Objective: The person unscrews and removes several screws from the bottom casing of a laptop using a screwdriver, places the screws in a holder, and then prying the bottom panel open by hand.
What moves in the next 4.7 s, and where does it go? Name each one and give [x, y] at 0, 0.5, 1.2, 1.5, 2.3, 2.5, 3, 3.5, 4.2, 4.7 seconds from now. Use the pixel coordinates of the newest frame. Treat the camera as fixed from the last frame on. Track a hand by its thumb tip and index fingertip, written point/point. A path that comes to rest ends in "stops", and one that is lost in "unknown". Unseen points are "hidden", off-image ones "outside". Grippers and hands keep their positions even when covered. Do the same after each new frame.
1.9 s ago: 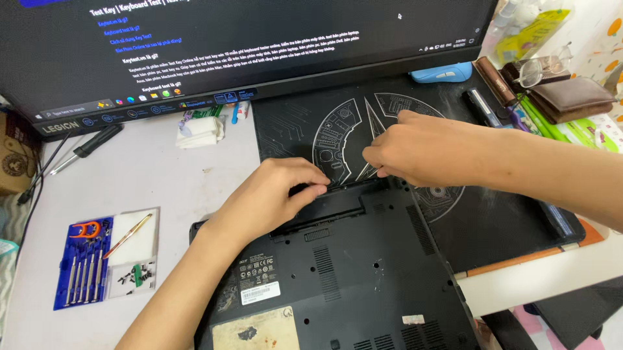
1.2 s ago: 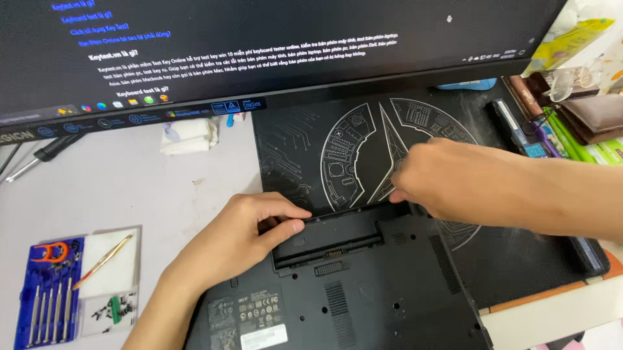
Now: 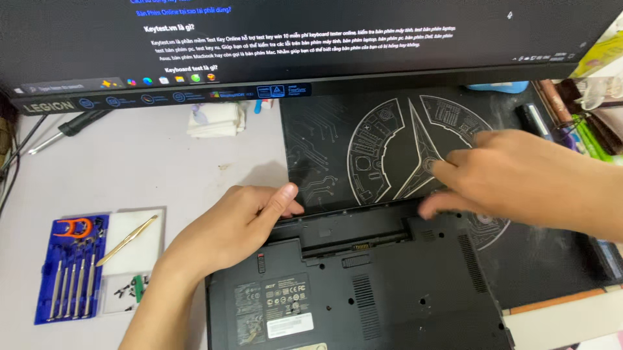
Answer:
black Acer laptop: [355, 292] [356, 288] [368, 302] [362, 310] [353, 291] [353, 288] [352, 283] stops
silver precision screwdriver: hidden hidden [448, 187] [434, 199] [403, 216] [399, 221] [384, 228] [381, 231] [384, 232] [386, 233]
left hand: [292, 188]/[301, 217] [298, 200]/[302, 219] [305, 208]/[293, 233] [315, 224]/[317, 222] [320, 216]/[323, 218] [319, 215]/[322, 219] [315, 206]/[322, 214] stops
right hand: [426, 219]/[469, 185] [450, 198]/[440, 192] [434, 199]/[436, 199] [401, 227]/[412, 219] [391, 225]/[389, 228] [388, 230]/[384, 227] [379, 227]/[386, 208] [383, 231]/[384, 217] [395, 229]/[386, 229] [400, 230]/[395, 229]

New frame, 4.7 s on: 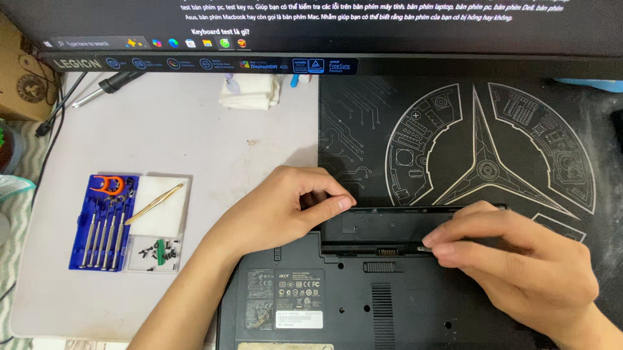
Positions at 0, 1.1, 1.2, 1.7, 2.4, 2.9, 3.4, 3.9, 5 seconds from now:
silver precision screwdriver: [426, 249] hidden hidden hidden [449, 255] [452, 249] [454, 244] [457, 238] [451, 244]
left hand: [348, 202]/[353, 210] [436, 258]/[464, 234] [445, 265]/[466, 241] [433, 250]/[496, 206] [445, 247]/[496, 202] [457, 272]/[475, 227] [447, 256]/[448, 254] [448, 259]/[452, 251] outside/[401, 331]
right hand: [444, 248]/[439, 248] [429, 251]/[434, 244] [433, 250]/[433, 256] [433, 244]/[429, 239] [452, 252]/[445, 233] [454, 246]/[449, 237] [445, 233]/[433, 219] [440, 238]/[442, 229] [430, 248]/[438, 243]

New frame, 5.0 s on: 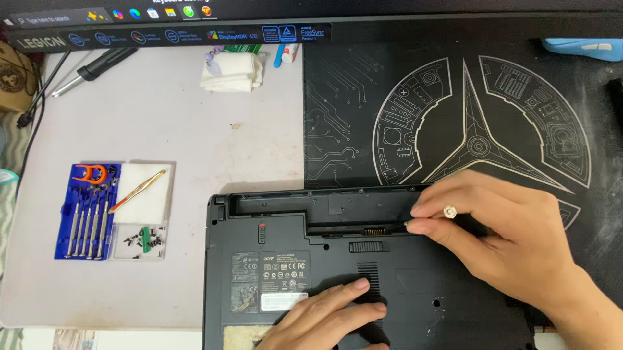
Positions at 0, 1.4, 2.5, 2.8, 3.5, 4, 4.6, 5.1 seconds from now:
silver precision screwdriver: [433, 217] hidden hidden [300, 230] [424, 199] [424, 204] [428, 221] [413, 233]
silver precision screwdriver: [85, 232] [85, 232] [103, 218] [113, 211] [361, 166] stops
left hand: [384, 344]/[386, 308] [116, 317]/[132, 308] [65, 213]/[60, 225] [108, 206]/[130, 203] [386, 218]/[384, 223] [348, 188]/[347, 187] [345, 192]/[348, 188] [343, 193]/[346, 191]
right hand: [412, 222]/[420, 216] [339, 171]/[331, 151] [221, 272]/[209, 255] [261, 272]/[234, 226] [420, 213]/[407, 207] [409, 215]/[418, 206] [403, 229]/[411, 222] [399, 232]/[398, 235]

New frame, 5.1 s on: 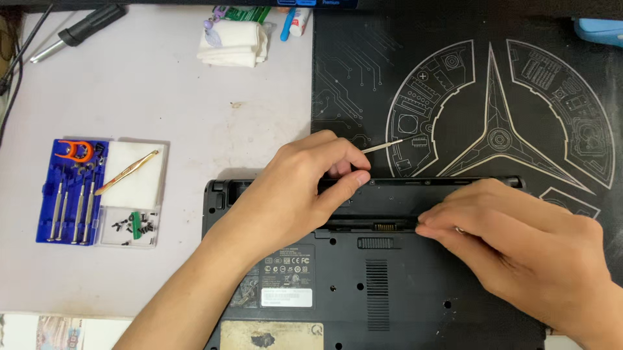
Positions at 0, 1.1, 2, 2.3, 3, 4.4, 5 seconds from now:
silver precision screwdriver: [443, 227] [442, 218] [443, 213] hidden hidden [29, 218] [71, 216]
silver precision screwdriver: [62, 216] [62, 216] [62, 216] [62, 216] [62, 216] [61, 182] [90, 162]
left hand: [362, 179]/[365, 177] [409, 222]/[451, 195] [419, 219]/[463, 182] [421, 224]/[443, 214] [427, 243]/[425, 230] outside/[7, 252] [19, 201]/[31, 198]
right hand: [426, 225]/[424, 228] [427, 230]/[431, 229] [428, 227]/[445, 227] [434, 229]/[460, 227] [435, 224]/[470, 243] [48, 189]/[64, 175] [35, 127]/[70, 142]

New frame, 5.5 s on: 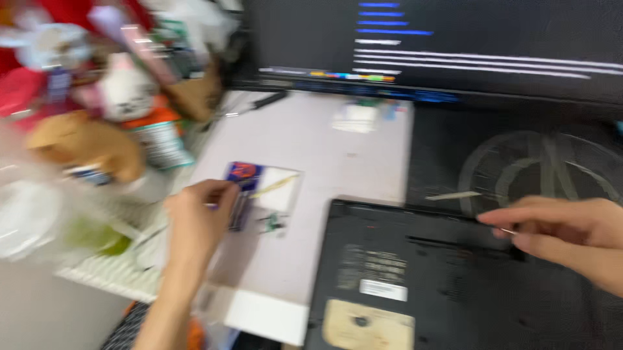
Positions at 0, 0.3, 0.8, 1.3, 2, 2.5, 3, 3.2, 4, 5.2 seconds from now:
silver precision screwdriver: [511, 231] [591, 240] [538, 192] [512, 222] [519, 228] hidden hidden hidden hidden hidden
left hand: [236, 189]/[236, 191] [440, 237]/[443, 231] [511, 212]/[512, 213] [477, 207]/[483, 207] [468, 199]/[476, 198] [471, 200]/[478, 200] [486, 210]/[495, 208] [513, 234]/[521, 234] [519, 239]/[529, 238] [537, 248]/[537, 247]
right hand: [515, 237]/[479, 220] [566, 248]/[561, 243] [524, 194]/[525, 171] [519, 216]/[517, 211] [518, 230]/[526, 223] [515, 227]/[522, 221] [520, 230]/[519, 229] [530, 243]/[516, 234] [539, 220]/[528, 235] [520, 240]/[559, 254]

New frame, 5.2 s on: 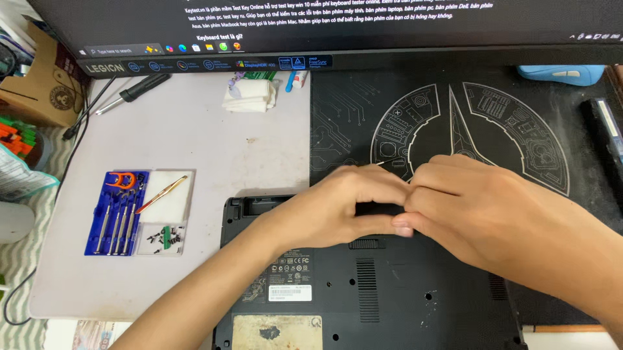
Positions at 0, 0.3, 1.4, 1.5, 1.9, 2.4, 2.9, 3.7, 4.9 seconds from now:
silver precision screwdriver: hidden hidden [410, 196] [433, 194] [472, 183] [487, 176] [441, 206] [199, 301] hidden
left hand: [413, 234]/[419, 228] [418, 244]/[411, 231] [382, 217]/[384, 216] [384, 228]/[386, 221] [392, 225]/[382, 227] [397, 203]/[390, 205] [323, 231]/[328, 215] [211, 323]/[224, 321] [113, 229]/[114, 222]
right hand: [408, 219]/[447, 227] [396, 231]/[438, 234] [432, 197]/[456, 199] [453, 184]/[480, 203] [501, 163]/[516, 191] [518, 159]/[527, 183] [464, 203]/[467, 199] outside/[224, 347] [378, 236]/[370, 225]

